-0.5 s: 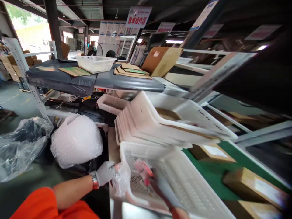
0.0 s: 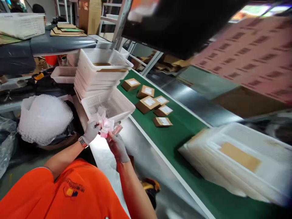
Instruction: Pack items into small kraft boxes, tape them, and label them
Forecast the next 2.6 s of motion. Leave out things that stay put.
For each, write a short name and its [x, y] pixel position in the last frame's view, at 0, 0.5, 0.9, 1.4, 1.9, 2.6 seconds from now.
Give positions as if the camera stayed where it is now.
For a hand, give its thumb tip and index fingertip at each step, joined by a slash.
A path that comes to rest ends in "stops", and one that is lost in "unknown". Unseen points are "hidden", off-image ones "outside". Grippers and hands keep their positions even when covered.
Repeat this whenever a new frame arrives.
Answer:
pink packets: [109, 130] [135, 157] [120, 165] [124, 159] [122, 155] [124, 156]
small bubble wrap piece: [99, 118] [108, 135] [113, 148] [118, 158] [117, 157] [120, 160]
right hand: [108, 128]/[108, 132] [132, 156]/[132, 161] [123, 170]/[125, 175] [123, 159]/[123, 162] [121, 161]/[120, 155] [124, 156]/[122, 157]

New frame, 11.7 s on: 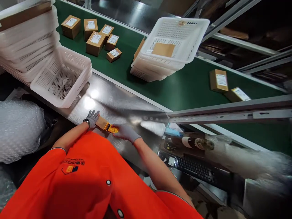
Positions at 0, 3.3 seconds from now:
orange and black tape dispenser: [112, 128] [138, 122]
white shipping label: [64, 84] [108, 111]
left hand: [96, 127]/[99, 114] [113, 112]/[110, 111]
right hand: [115, 135]/[111, 128] [118, 121]/[115, 122]

